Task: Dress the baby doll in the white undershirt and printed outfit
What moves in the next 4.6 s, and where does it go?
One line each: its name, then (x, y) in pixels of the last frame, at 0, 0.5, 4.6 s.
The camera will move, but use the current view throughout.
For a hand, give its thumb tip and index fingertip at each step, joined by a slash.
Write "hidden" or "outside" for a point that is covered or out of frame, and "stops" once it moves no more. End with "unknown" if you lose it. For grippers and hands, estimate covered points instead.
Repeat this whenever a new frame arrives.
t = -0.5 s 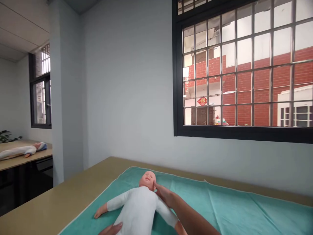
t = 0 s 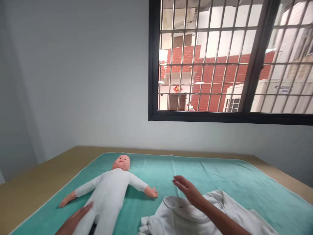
white baby shirt with teal print: (201, 217) (189, 225) hidden
right hand: (176, 181)/(174, 178) (242, 210)/(242, 209) unknown

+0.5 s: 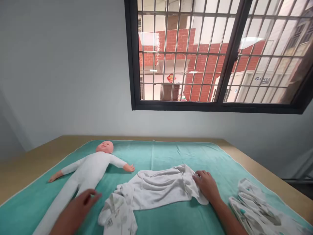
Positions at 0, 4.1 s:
white baby shirt with teal print: (156, 189) outside
right hand: (195, 177)/(196, 176) (305, 161)/(283, 157)

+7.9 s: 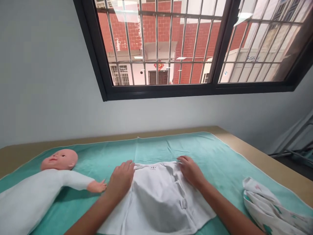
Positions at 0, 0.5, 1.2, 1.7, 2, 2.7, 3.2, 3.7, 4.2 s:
white baby shirt with teal print: (156, 198) (155, 196) (155, 207) (155, 217) (154, 217) (156, 231) (155, 209) (156, 212) (148, 213)
left hand: (134, 170)/(135, 168) outside/(132, 219) outside outside outside (135, 233)/outside (149, 189)/(147, 176) (147, 187)/(147, 179) (101, 201)/(98, 202)
right hand: (180, 162)/(176, 157) (191, 230)/(183, 210) (211, 228)/(211, 234) outside outside (185, 222)/(180, 219) (163, 184)/(164, 174) (161, 185)/(160, 182) (150, 202)/(148, 188)

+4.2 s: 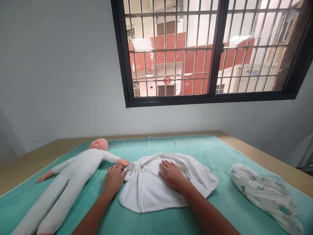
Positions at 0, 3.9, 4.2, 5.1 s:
baby doll with white cloth body: (82, 168) hidden (166, 170) (170, 167)
white baby shirt with teal print: (159, 183) (145, 193) (143, 189) (146, 189)

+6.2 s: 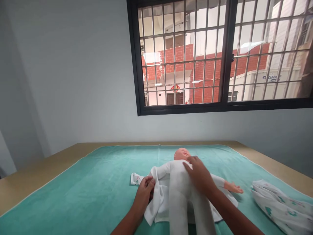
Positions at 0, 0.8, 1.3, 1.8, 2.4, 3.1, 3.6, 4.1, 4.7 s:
baby doll with white cloth body: (184, 181) (178, 175) (174, 178) (174, 180) (173, 179) (172, 181) (173, 179) (170, 178) hidden
white baby shirt with teal print: (159, 199) (156, 182) (155, 182) (147, 179) (152, 191) (163, 190) (164, 190) (161, 189) (161, 193)
left hand: (156, 178)/(154, 179) (160, 161)/(159, 162) (160, 157)/(159, 159) (167, 164)/(169, 166) (165, 173)/(159, 178) (154, 176)/(151, 175) (160, 164)/(160, 166) (155, 158)/(157, 160) (159, 157)/(161, 160)
right hand: (185, 165)/(185, 164) (186, 180)/(194, 165) (183, 183)/(188, 166) (181, 183)/(187, 169) (183, 180)/(186, 170) (183, 180)/(186, 171) (183, 181)/(186, 170) (181, 183)/(184, 169) unknown

